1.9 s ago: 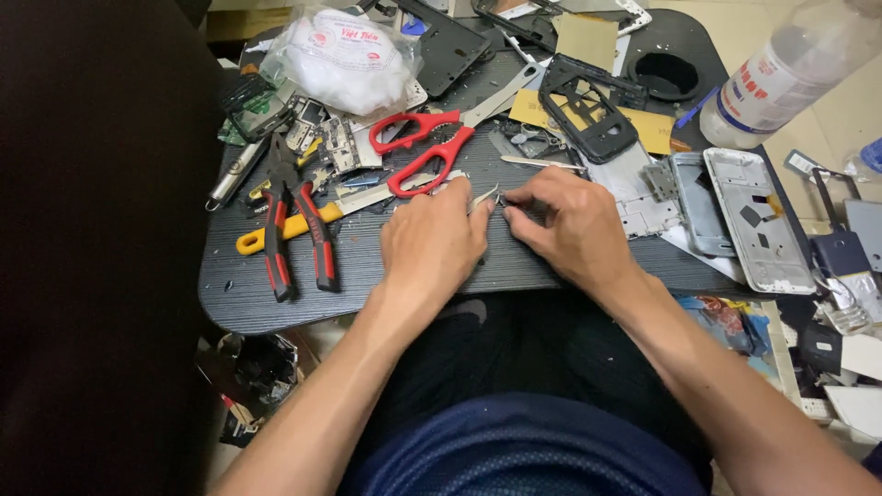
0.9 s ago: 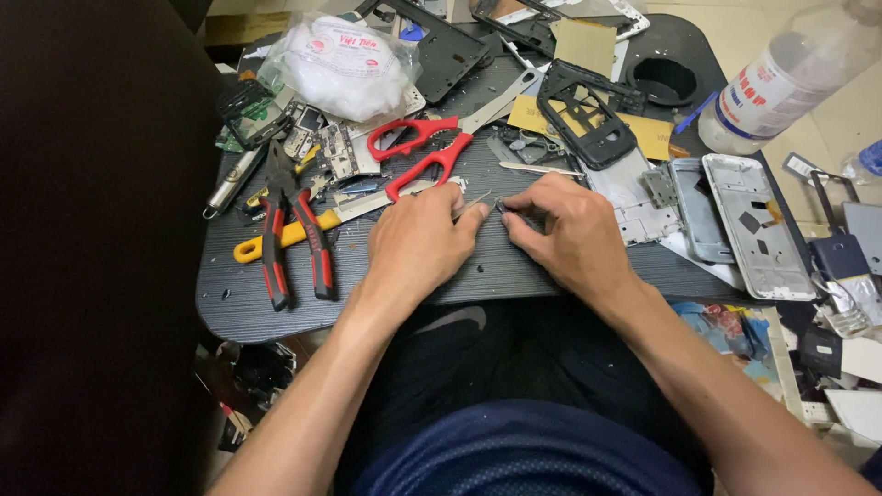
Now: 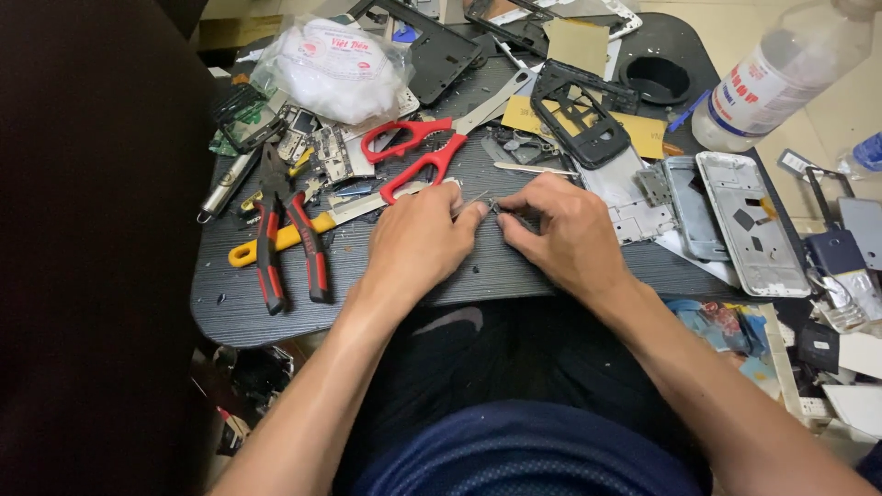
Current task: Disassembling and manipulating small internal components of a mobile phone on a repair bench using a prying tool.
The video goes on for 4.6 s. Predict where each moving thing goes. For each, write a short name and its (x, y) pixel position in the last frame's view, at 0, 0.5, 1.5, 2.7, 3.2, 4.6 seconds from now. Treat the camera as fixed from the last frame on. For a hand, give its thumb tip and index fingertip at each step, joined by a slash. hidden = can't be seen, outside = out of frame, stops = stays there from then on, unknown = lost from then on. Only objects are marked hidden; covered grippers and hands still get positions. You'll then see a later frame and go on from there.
curved metal tweezers: (469, 201) (468, 203) (470, 200) (481, 198) (482, 191) (482, 190)
left hand: (479, 209)/(456, 229) (478, 210)/(456, 230) (475, 209)/(456, 219) (512, 200)/(503, 197) (500, 204)/(502, 195) (498, 201)/(497, 193)
right hand: (501, 214)/(502, 204) (501, 215)/(503, 205) (498, 213)/(503, 204) (507, 199)/(510, 179) (527, 196)/(535, 177) (530, 194)/(523, 200)

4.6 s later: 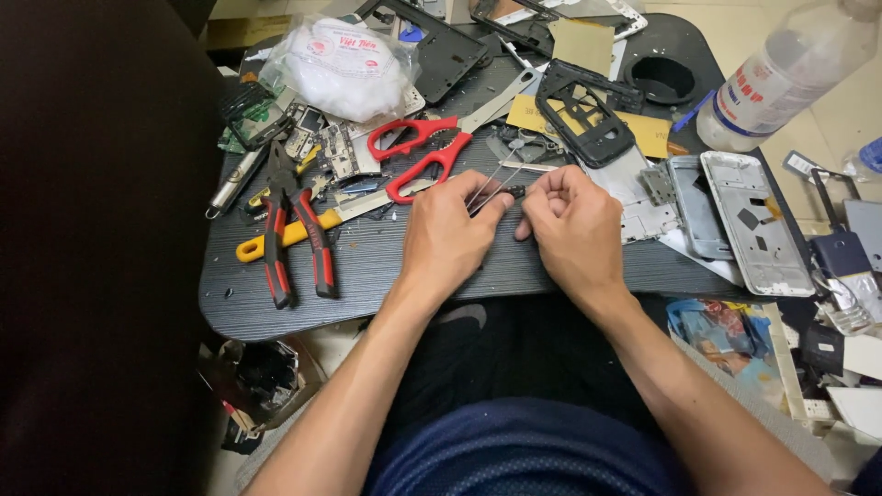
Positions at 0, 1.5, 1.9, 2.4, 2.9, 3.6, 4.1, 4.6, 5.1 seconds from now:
curved metal tweezers: (487, 189) (470, 161) (470, 164) (477, 175) (479, 171) (477, 180) (482, 198) stops
small black phone component: (510, 193) (500, 181) (504, 182) (512, 190) (504, 228) (521, 214) stops
left hand: (502, 200)/(501, 193) (498, 185)/(494, 177) (499, 187)/(493, 178) (504, 193)/(500, 182) (477, 175)/(479, 168) (488, 192)/(470, 180) (485, 211)/(477, 196) (481, 210)/(468, 213) (476, 207)/(477, 196)
right hand: (535, 193)/(527, 199) (543, 198)/(534, 204) (537, 185)/(533, 196) (527, 184)/(521, 189) (514, 190)/(515, 180) (515, 216)/(526, 210) stops

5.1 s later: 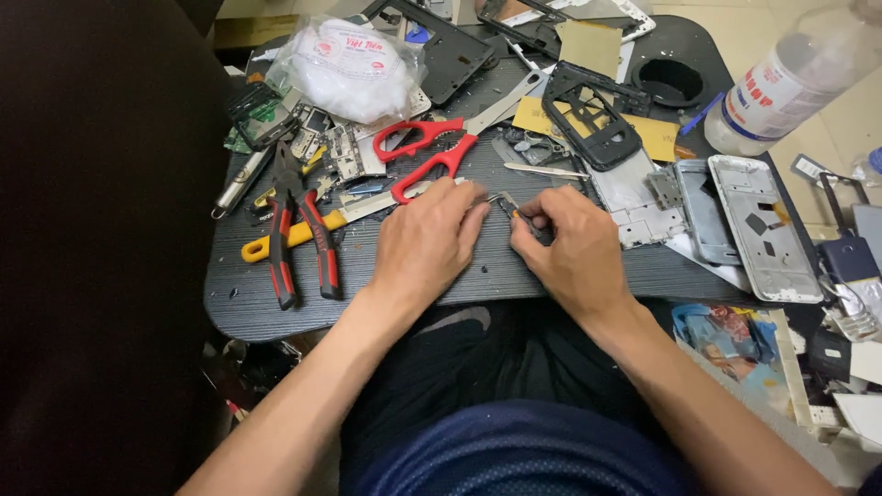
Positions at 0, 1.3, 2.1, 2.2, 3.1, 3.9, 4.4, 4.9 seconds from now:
small black phone component: (521, 216) (521, 217) (518, 214) (518, 215) (518, 214) (517, 215) (511, 202) (511, 196)
right hand: (515, 219)/(526, 218) (517, 217)/(526, 217) (516, 216)/(525, 216) (514, 215)/(523, 218) (516, 215)/(525, 217) (516, 218)/(525, 217) (512, 205)/(518, 202) (509, 201)/(508, 190)

